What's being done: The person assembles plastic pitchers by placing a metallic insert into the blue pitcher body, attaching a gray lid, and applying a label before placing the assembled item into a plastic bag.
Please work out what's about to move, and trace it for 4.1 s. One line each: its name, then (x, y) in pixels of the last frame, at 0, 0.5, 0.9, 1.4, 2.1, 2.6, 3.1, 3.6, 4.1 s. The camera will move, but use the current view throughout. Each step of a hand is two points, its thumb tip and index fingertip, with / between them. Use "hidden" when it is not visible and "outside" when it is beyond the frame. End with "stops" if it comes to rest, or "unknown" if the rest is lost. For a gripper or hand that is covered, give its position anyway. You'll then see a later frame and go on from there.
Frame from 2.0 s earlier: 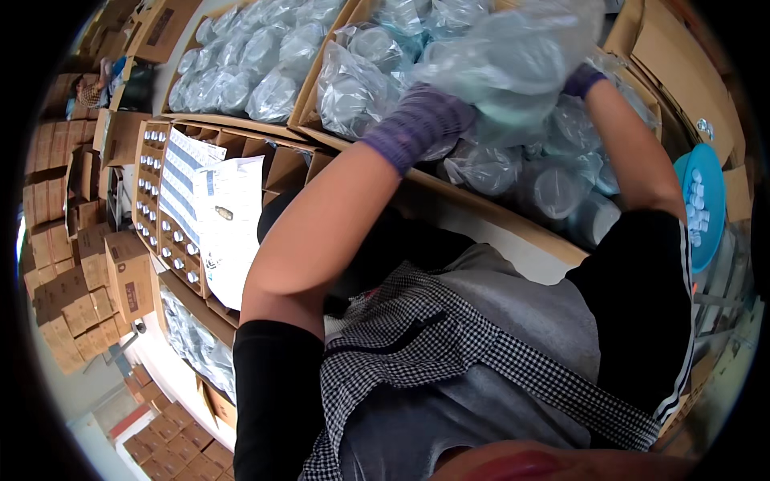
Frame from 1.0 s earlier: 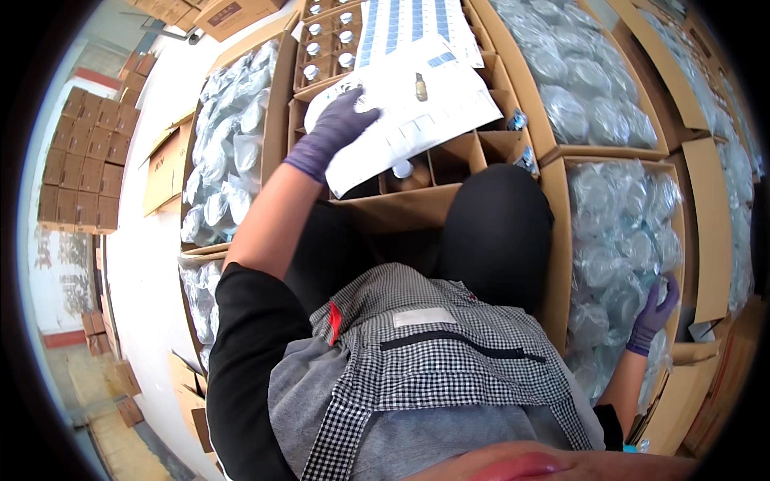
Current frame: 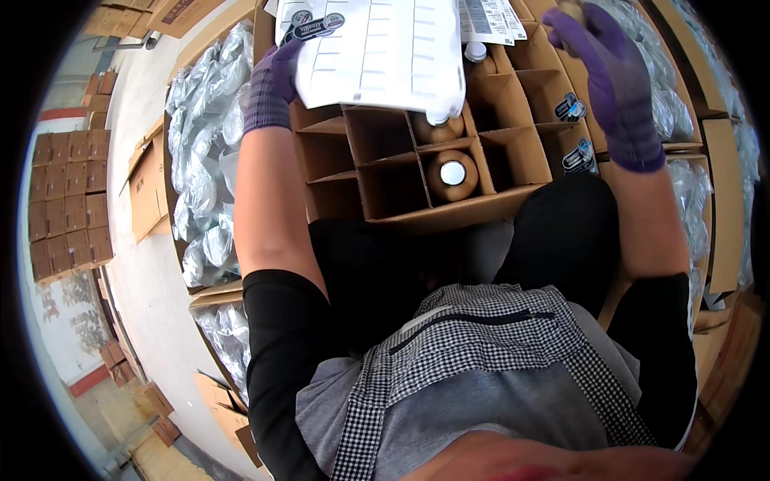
blue pitcher body with handle: hidden hidden hidden hidden hidden hidden hidden (412, 285) (439, 346)
clear plastic bag: hidden hidden hidden hidden hidden hidden hidden (346, 219) (443, 358)
large gray lid: hidden hidden hidden hidden hidden hidden hidden (309, 196) (404, 296)
white label backing sheet: (379, 51) (453, 20) (429, 12) stops
small metal scraper blade: (570, 12) (553, 58) (509, 33) (464, 14) stops
black brand sticker: hidden hidden hidden hidden hidden hidden hidden (342, 291) (438, 335)
left hand: (300, 37)/(304, 40) (403, 24)/(365, 29) (398, 143)/(389, 107) (376, 204)/(365, 167) (442, 279)/(450, 245) (435, 267)/(440, 241) (507, 281)/(499, 162) (213, 293)/(197, 180) (310, 417)/(384, 259)
right hand: (552, 35)/(547, 17) (548, 64)/(541, 63) (445, 20)/(450, 4) (686, 270)/(694, 260) (638, 221)/(640, 218) (681, 239)/(681, 227) unknown

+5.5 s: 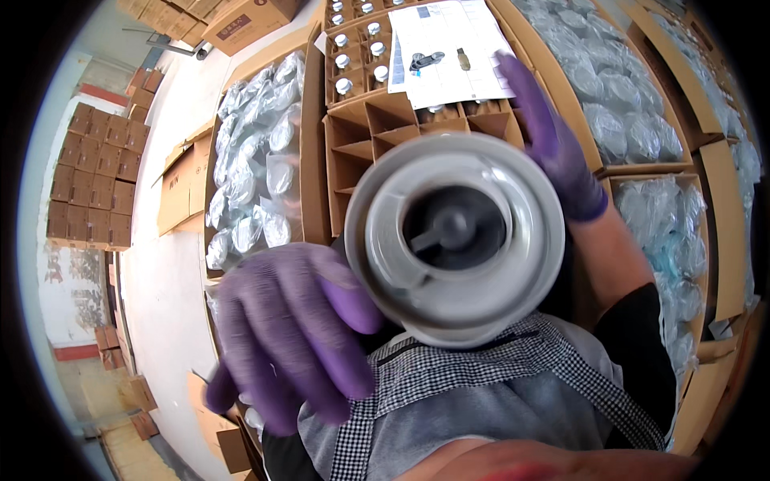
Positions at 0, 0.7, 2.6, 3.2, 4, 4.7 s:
small gray ring cap: hidden (393, 48) hidden hidden (483, 96) (367, 70)
shiny metallic insert: hidden hidden (466, 72) (444, 97) (436, 207) (411, 213)
black brand sticker: hidden hidden hidden (450, 302) (450, 302) (433, 300)
left hand: (341, 366)/(411, 268) (410, 58)/(397, 53) (471, 62)/(468, 19) (451, 247)/(346, 73) (366, 254)/(447, 135) (345, 79)/(342, 68)
right hand: (521, 164)/(482, 63) (409, 73)/(407, 37) (498, 188)/(486, 145) (526, 111)/(459, 62) (545, 256)/(519, 231) (396, 46)/(393, 38)

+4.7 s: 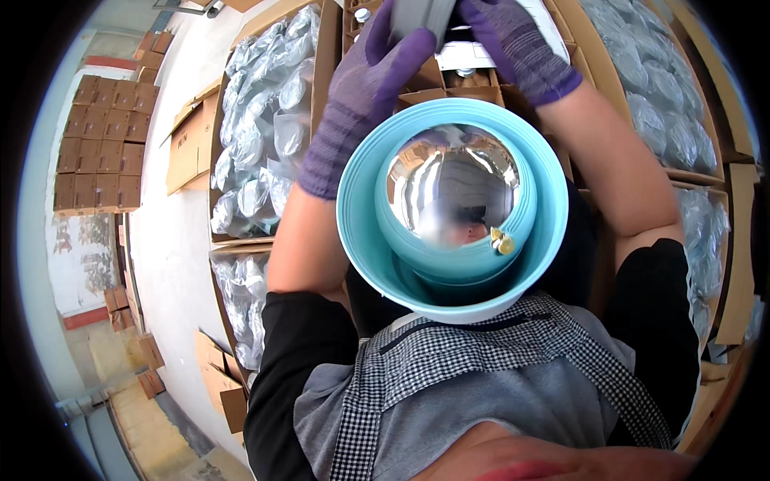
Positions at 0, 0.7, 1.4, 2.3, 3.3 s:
blue pitcher body with handle: (452, 259) (465, 269) (528, 243) (441, 236) (488, 243)
clear plastic bag: (476, 341) (476, 341) (472, 344) (467, 348) (448, 323)
large gray lid: hidden (457, 181) (531, 131) (424, 178) (535, 146)
black brand sticker: (473, 316) (455, 310) (444, 299) (429, 283) (467, 271)
left hand: (397, 21)/(391, 10) (379, 305)/(440, 160) (552, 246)/(502, 131) (321, 128)/(360, 59) (454, 208)/(476, 130)
right hand: outside (564, 74)/(482, 69) (486, 78)/(445, 102) (541, 175)/(462, 95) (563, 45)/(488, 49)

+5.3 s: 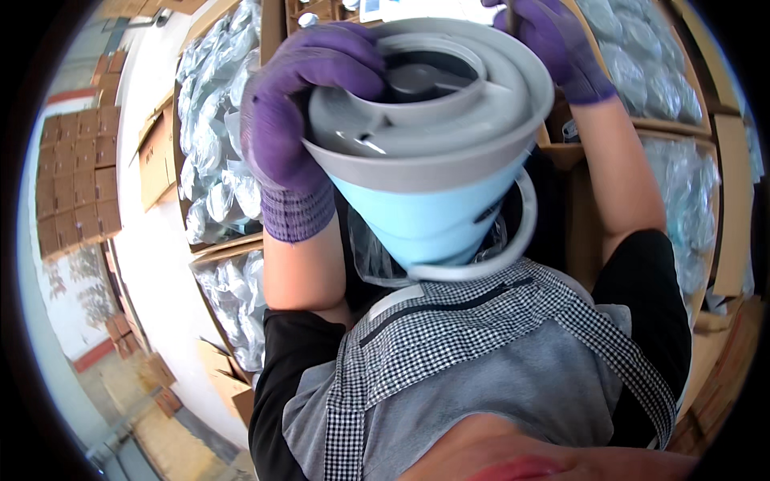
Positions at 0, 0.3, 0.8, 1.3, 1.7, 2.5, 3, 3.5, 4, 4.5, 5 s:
blue pitcher body with handle: (436, 216) (426, 207) (411, 215) (426, 227) (440, 256) (439, 229) (419, 211) (419, 215) (416, 229) (417, 229) (422, 209)
large gray lid: (427, 99) (407, 96) (335, 133) (378, 130) (411, 137) (402, 113) (375, 98) (368, 107) (349, 132) (348, 126) (368, 116)
small metal scraper blade: (510, 18) (528, 140) (494, 179) hidden hidden hidden (494, 162) (541, 226) (508, 227) hidden hidden
black brand sticker: (487, 213) (482, 206) (427, 240) (496, 311) hidden hidden hidden hidden hidden hidden hidden
small blue barcode sticker: hidden hidden hidden hidden hidden (430, 261) (429, 207) (421, 223) (431, 210) (466, 358) hidden
left hand: (275, 112)/(380, 76) (196, 102)/(362, 86) (173, 166)/(296, 76) (182, 143)/(307, 129) (200, 131)/(333, 125) (415, 354)/(474, 161) (329, 157)/(328, 93) (327, 168)/(325, 99) (364, 239)/(337, 135) (352, 233)/(328, 132) (309, 184)/(320, 95)
right hand: (513, 3)/(509, 8) (548, 146)/(534, 117) (513, 180)/(502, 152) (549, 314)/(579, 242) (579, 64)/(590, 57) (477, 13)/(456, 50) (489, 178)/(498, 159) (462, 220)/(488, 187) (440, 222)/(452, 204) (496, 320)/(509, 312) (588, 114)/(593, 112)

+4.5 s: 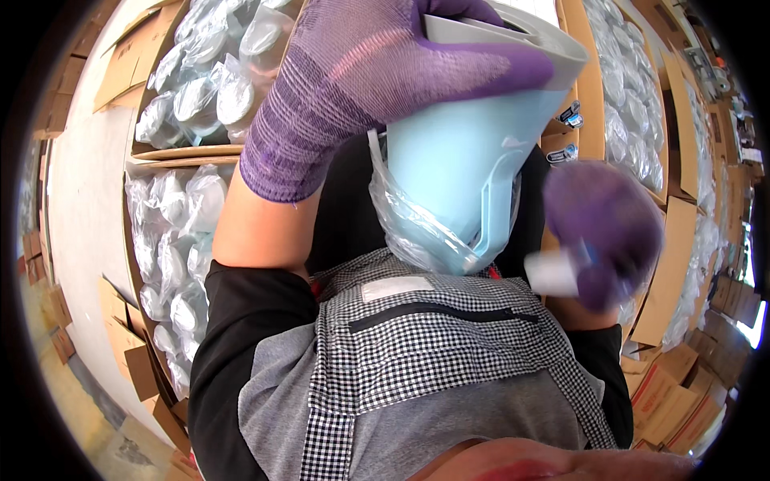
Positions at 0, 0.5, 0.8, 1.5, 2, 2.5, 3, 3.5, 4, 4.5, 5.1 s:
blue pitcher body with handle: (460, 168) (462, 154) (473, 160) (462, 141) stops
large gray lid: (505, 38) (486, 47) (489, 46) (498, 17) stops
white label backing sheet: (533, 26) (533, 26) (533, 26) (514, 10) (520, 25) (542, 22) outside outside outside outside outside
small metal scraper blade: hidden hidden hidden (533, 51) hidden hidden hidden outside outside outside outside
left hand: (550, 98)/(522, 29) (472, 52)/(462, 8) (492, 106)/(482, 19) (466, 17)/(475, 14) (456, 53)/(489, 39) outside outside outside outside outside outside
right hand: (610, 213)/(600, 221) (564, 146)/(568, 146) (556, 71)/(568, 74) (530, 48)/(529, 60) (558, 45)/(541, 54) (591, 14)/(571, 1) unknown

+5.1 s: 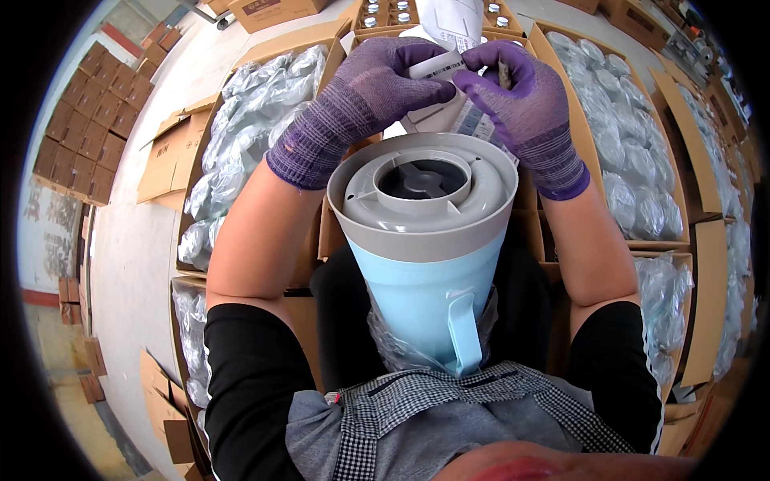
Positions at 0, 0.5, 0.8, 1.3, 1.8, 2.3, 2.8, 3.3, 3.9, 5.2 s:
blue pitcher body with handle: (427, 301) (427, 301) (427, 301) (427, 301) (427, 301) (427, 301) (429, 292) (436, 283) (433, 280) (427, 295)
large gray lid: (422, 191) (422, 191) (422, 191) (422, 191) (422, 191) (422, 191) (433, 170) (444, 177) (429, 160) (420, 185)
white label backing sheet: (443, 58) (450, 62) (449, 62) (452, 67) (412, 57) (404, 70) hidden hidden hidden hidden
small metal scraper blade: (504, 75) (505, 81) (516, 68) (515, 80) (614, 93) (664, 201) (527, 217) (517, 206) hidden hidden
white and gray barcode label: (436, 65) (439, 69) (440, 69) (440, 70) (553, 60) (495, 172) (448, 239) (453, 226) (449, 232) (453, 252)
left hand: (456, 95)/(446, 69) (455, 99)/(449, 71) (458, 100)/(451, 68) (451, 101)/(444, 70) (409, 33)/(393, 1) (420, 192)/(429, 163) (417, 245)/(399, 226) (439, 241)/(425, 230) (400, 229)/(386, 207) (225, 281)/(263, 119)
right hand: (455, 80)/(466, 63) (466, 81)/(470, 63) (473, 78)/(471, 67) (469, 79)/(472, 69) (578, 77)/(576, 73) (562, 226)/(586, 87) (484, 221)/(491, 208) (479, 206)/(495, 207) (525, 185)/(511, 178) (515, 115)/(493, 117)

